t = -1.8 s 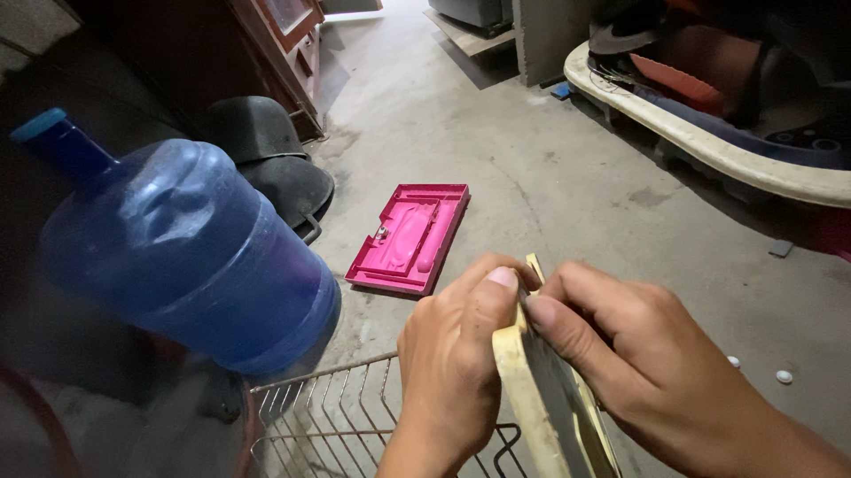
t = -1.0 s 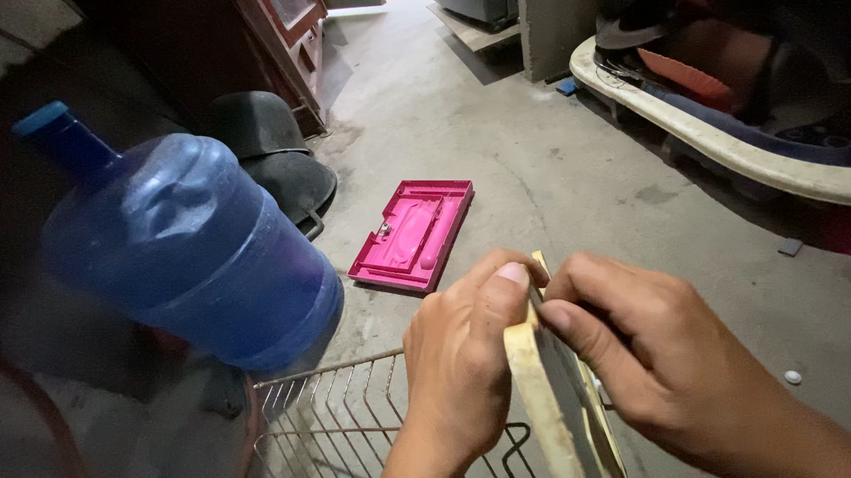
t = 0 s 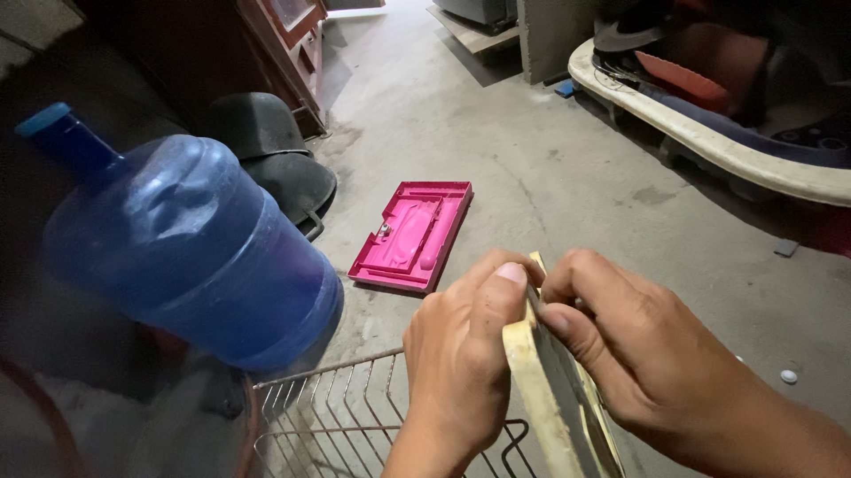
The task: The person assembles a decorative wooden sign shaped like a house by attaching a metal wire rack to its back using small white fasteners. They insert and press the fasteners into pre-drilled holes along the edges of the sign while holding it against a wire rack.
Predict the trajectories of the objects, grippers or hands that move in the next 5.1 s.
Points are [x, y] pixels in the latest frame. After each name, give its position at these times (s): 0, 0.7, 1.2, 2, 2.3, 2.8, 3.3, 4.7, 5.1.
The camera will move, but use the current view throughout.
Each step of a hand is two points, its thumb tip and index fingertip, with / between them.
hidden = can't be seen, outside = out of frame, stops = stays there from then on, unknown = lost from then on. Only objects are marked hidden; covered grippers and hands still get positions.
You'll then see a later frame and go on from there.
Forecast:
black cut-out wooden panel with cream edges: [564, 396] [564, 392] [566, 393] [566, 397] [569, 398] [584, 369] [601, 378] stops
metal wire rack: [364, 422] [365, 419] [366, 420] [368, 424] [368, 426] [370, 407] [414, 401] [421, 423] [423, 417]
left hand: [499, 266]/[535, 289] [503, 261]/[539, 287] [502, 262]/[542, 286] [502, 258]/[540, 290] [506, 257]/[542, 294] [527, 302]/[528, 314] [534, 281]/[516, 330] [511, 294]/[487, 339] [511, 287]/[482, 333]
right hand: [539, 307]/[557, 321] [549, 309]/[563, 316] [548, 300]/[560, 338] [550, 287]/[571, 342] [545, 288]/[575, 332] [591, 262]/[593, 315] [628, 247]/[609, 305] [556, 265]/[576, 309] [562, 275]/[570, 306]

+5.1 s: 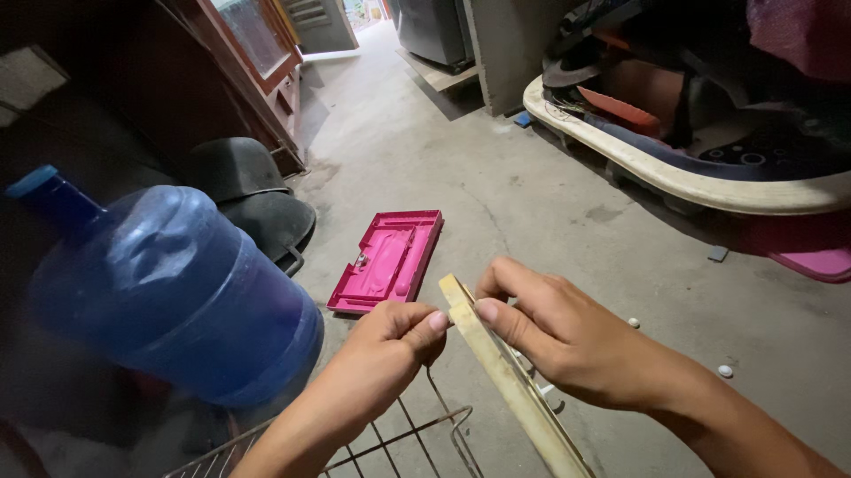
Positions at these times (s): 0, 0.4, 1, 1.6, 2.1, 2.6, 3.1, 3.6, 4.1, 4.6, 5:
black cut-out wooden panel with cream edges: [516, 388] [518, 383] [547, 389] [640, 358] [631, 293] [563, 63] hidden hidden hidden hidden hidden
metal wire rack: [372, 441] [379, 437] [363, 442] [378, 423] [342, 388] [74, 104] hidden hidden hidden hidden hidden
left hand: [447, 315]/[424, 358] [449, 312]/[426, 356] [455, 292]/[451, 334] [521, 254]/[504, 271] [437, 242]/[380, 262] outside unknown
right hand: [477, 302]/[493, 327] [477, 276]/[508, 326] [504, 267]/[488, 295] [601, 221]/[610, 217] [648, 166]/[669, 148] outside unknown

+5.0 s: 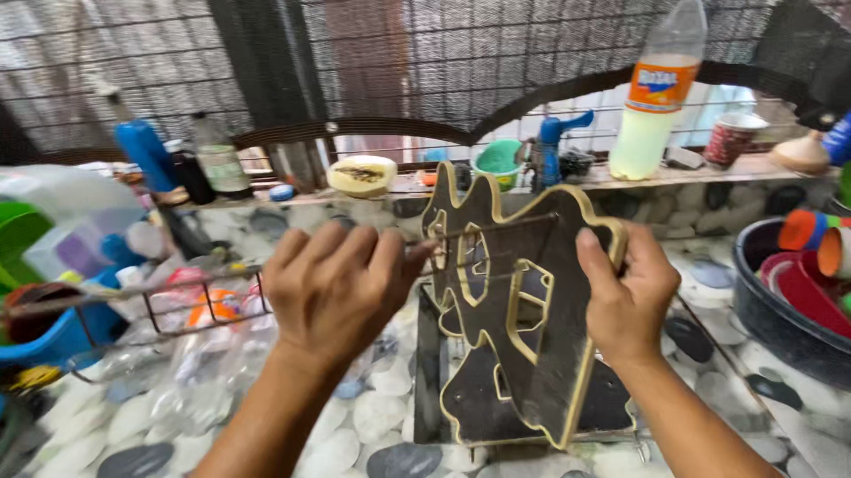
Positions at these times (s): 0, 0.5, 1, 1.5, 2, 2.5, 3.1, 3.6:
black cut-out wooden panel with cream edges: [516, 299] [504, 290] [479, 335] [437, 314] [394, 349] [389, 347] [389, 345] [402, 366]
metal wire rack: [266, 308] [311, 297] [284, 365] [244, 356] [220, 355] [264, 336] [277, 320] [225, 344]
left hand: [427, 242]/[378, 268] [443, 244]/[399, 266] [448, 306]/[454, 278] [437, 344]/[433, 333] [374, 356]/[377, 329] [369, 350]/[370, 330] [373, 350]/[375, 325] [377, 345]/[364, 336]
right hand: [586, 237]/[593, 236] [568, 247]/[582, 240] [509, 337]/[532, 284] [508, 326]/[490, 311] [412, 333]/[412, 343] [405, 339]/[397, 351] [399, 341]/[398, 349] [416, 341]/[416, 344]

